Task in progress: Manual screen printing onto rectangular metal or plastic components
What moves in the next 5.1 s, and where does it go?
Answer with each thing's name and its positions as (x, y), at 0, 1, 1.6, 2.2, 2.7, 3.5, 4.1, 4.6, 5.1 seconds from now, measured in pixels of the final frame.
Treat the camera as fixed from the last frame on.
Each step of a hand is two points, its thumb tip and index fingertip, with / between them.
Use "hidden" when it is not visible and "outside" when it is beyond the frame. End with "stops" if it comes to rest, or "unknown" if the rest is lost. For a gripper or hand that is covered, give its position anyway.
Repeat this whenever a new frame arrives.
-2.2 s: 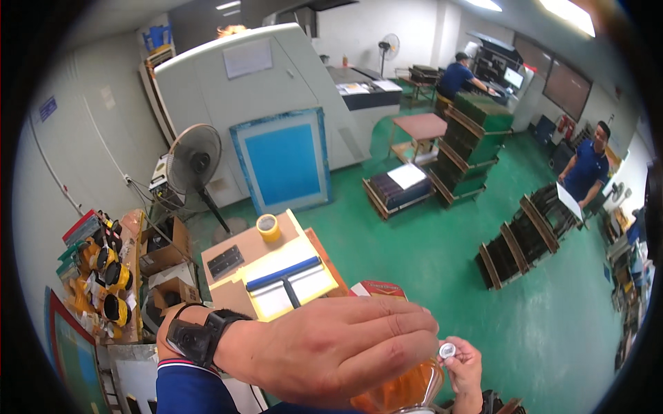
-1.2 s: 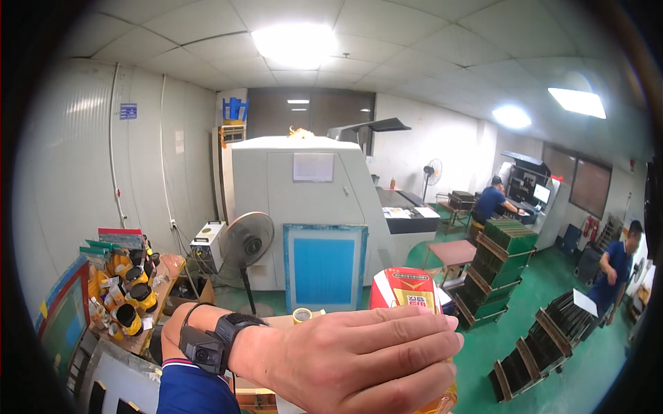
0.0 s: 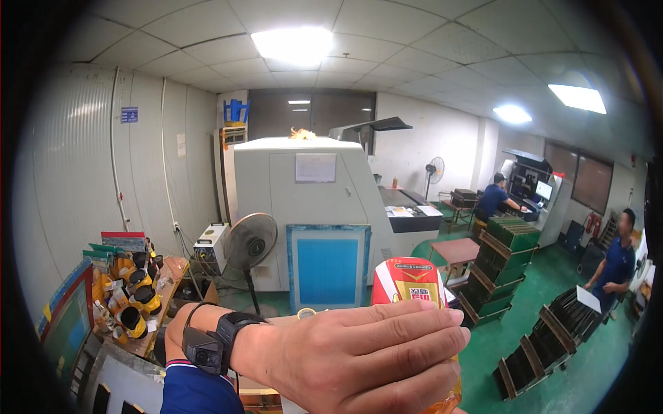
amber drink bottle with red label: (414, 300) (390, 329) outside outside outside outside (328, 392) (226, 333) (237, 367)
white bottle cap: hidden (469, 399) outside outside outside (355, 409) (260, 356) (222, 324) (237, 364)
left hand: (434, 380)/(442, 372) (398, 382)/(401, 374) outside/(387, 396) outside/(399, 400) outside/(401, 410) outside/(332, 398) (315, 399)/(308, 383) (227, 333)/(215, 324) (237, 361)/(234, 356)
right hand: outside/(434, 403) (458, 406)/(467, 384) (396, 407)/(390, 386) (398, 413)/(414, 396) outside/(411, 404) (333, 404)/(327, 388) (313, 379)/(325, 373) (361, 379)/(363, 373) (356, 387)/(361, 381)

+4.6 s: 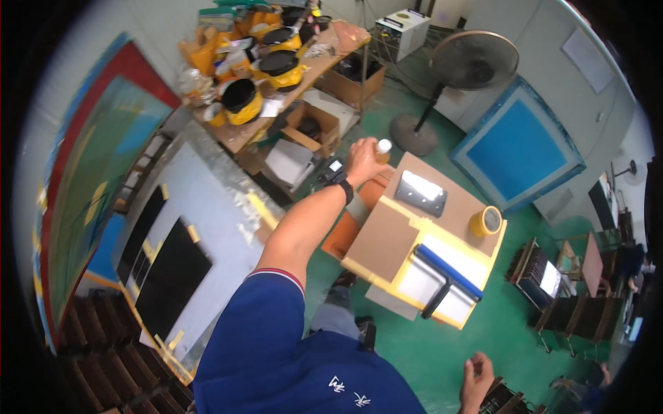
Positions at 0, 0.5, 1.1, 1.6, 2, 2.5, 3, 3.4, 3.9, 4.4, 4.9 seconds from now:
amber drink bottle with red label: (381, 157) (367, 185) (380, 186) stops
white bottle cap: (384, 146) (370, 184) (386, 180) stops
blue roller with black handle: (449, 274) (449, 274) (449, 274) (449, 274) (449, 274) (446, 272) (458, 257) (452, 264) (429, 320) (251, 334) (132, 280)
left hand: (385, 164)/(376, 144) (367, 187)/(367, 179) (381, 225)/(390, 213) (354, 361)/(359, 350) (349, 351)/(348, 341) (423, 304)/(414, 296) (435, 281)/(426, 276) (427, 288)/(420, 279) (394, 356)/(383, 343) (254, 361)/(231, 345) (131, 299)/(124, 292)
right hand: (469, 363)/(476, 357) (457, 365)/(466, 362) (482, 333)/(483, 334) (488, 335)/(490, 331) (472, 340)/(474, 336) (446, 322)/(444, 325) (442, 323)/(441, 329) (439, 327)/(436, 331) (449, 334)/(447, 332) (414, 337)/(412, 337) (368, 306)/(369, 305)

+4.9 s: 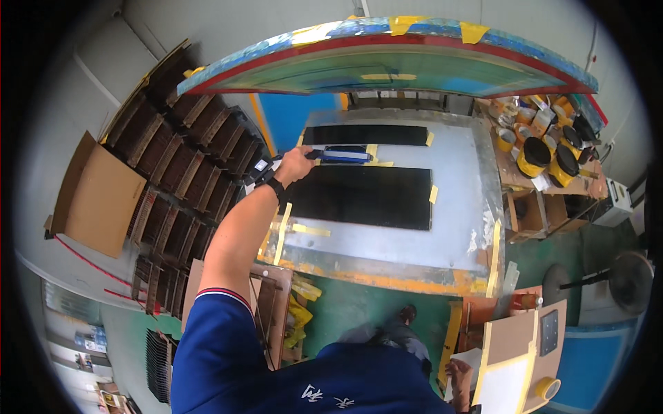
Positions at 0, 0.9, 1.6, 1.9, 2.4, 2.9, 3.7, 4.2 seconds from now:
blue roller with black handle: (344, 156) (347, 154) (359, 158) (357, 153) (438, 212) (496, 401) (504, 399) hidden
left hand: (314, 162)/(310, 150) (312, 157)/(312, 158) (329, 161)/(330, 157) (328, 160)/(329, 153) (372, 229)/(382, 205) (471, 395)/(491, 386) (393, 318)/(400, 303) (306, 259)/(310, 248)
right hand: (451, 363)/(449, 362) (448, 324)/(445, 324) (449, 325)/(444, 329) (450, 326)/(445, 328) (446, 344)/(444, 350) outside/(406, 413) (533, 345)/(532, 341) (504, 126)/(503, 103)

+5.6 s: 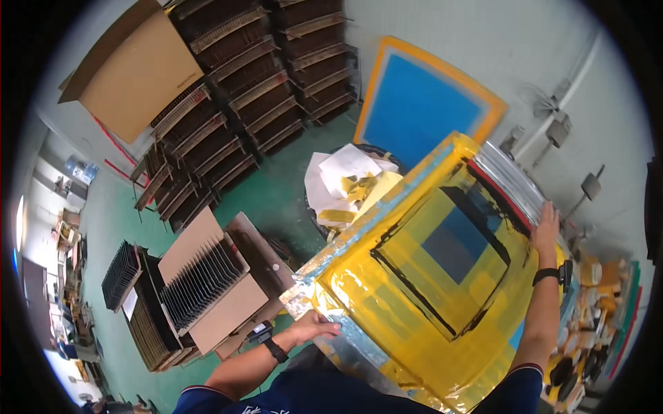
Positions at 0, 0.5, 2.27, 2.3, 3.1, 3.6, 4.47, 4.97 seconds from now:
printing screen with red and blue frame and yellow tape: (440, 274) (435, 265) (441, 276) (441, 276) (441, 276) (441, 276) (443, 267) (504, 160)
metal squeegee with red blade: (508, 186) (492, 181) (417, 293) (417, 292) (457, 224) (485, 205) (514, 172) (514, 172)
left hand: (337, 328)/(337, 325) (330, 330)/(329, 315) (376, 258)/(384, 255) (377, 257)/(384, 255) (423, 195)/(432, 197) (369, 225)/(378, 199) (280, 253)/(285, 252) (351, 254)/(355, 249)
right hand: (536, 224)/(545, 200) (517, 209)/(517, 200) (433, 319)/(437, 310) (434, 318)/(438, 309) (482, 258)/(481, 254) (500, 221)/(498, 210) (482, 374)/(503, 360) unknown

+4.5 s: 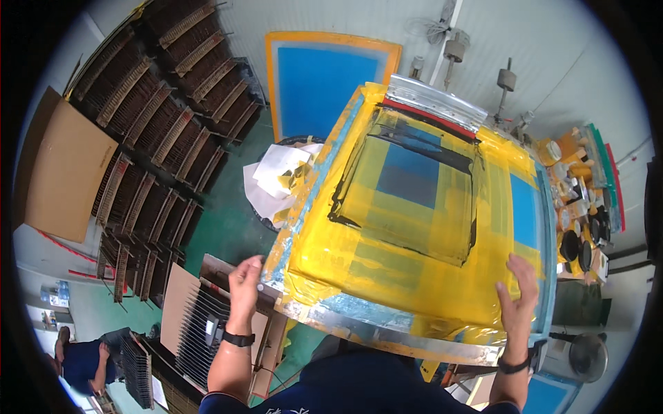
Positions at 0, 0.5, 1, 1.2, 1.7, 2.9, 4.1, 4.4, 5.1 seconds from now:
printing screen with red and blue frame and yellow tape: (414, 212) (423, 87) (476, 103) stops
small black rectangular panel: hidden (401, 192) (401, 192) (401, 192) hidden (320, 351) outside outside (203, 407)
left hand: (257, 261)/(262, 258) (321, 233)/(323, 228) (356, 187)/(356, 185) (356, 176)/(357, 175) (361, 178)/(361, 177) (274, 350)/(273, 328) outside outside (188, 399)/(188, 392)
right hand: (497, 286)/(510, 263) (623, 245)/(629, 181) (578, 358)/(582, 335) (474, 229)/(467, 224) (450, 204)/(444, 209) (395, 352)/(378, 329) outside outside outside/(224, 405)

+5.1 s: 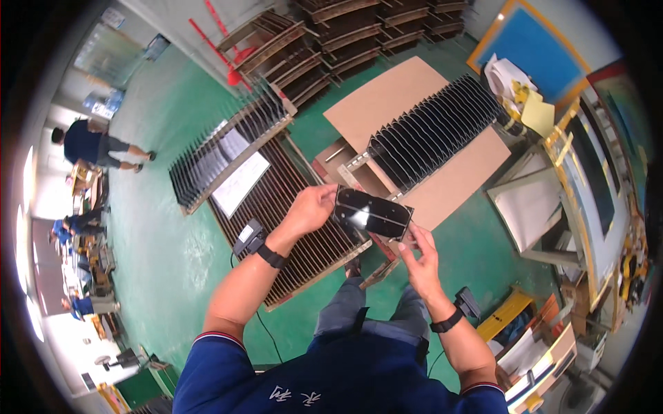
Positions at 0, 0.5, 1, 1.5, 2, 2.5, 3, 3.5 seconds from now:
small black rectangular panel: (373, 214) (385, 173) (383, 172) (367, 169) hidden hidden hidden hidden
small black rectangular panel: (567, 358) (567, 358) (567, 358) (567, 358) (567, 358) (559, 360) (574, 356) (604, 258)
left hand: (333, 198)/(339, 188) (352, 160)/(360, 144) (354, 158)/(363, 143) (314, 171)/(317, 155) (412, 272)/(418, 255) (527, 319)/(528, 309) (559, 314)/(560, 306) (599, 241)/(596, 241)
right hand: (401, 247)/(411, 224) (393, 225)/(410, 201) (389, 223)/(406, 200) (406, 267)/(419, 251) (539, 361)/(542, 359) (548, 370)/(556, 375) (561, 365)/(573, 365) (600, 283)/(621, 262)

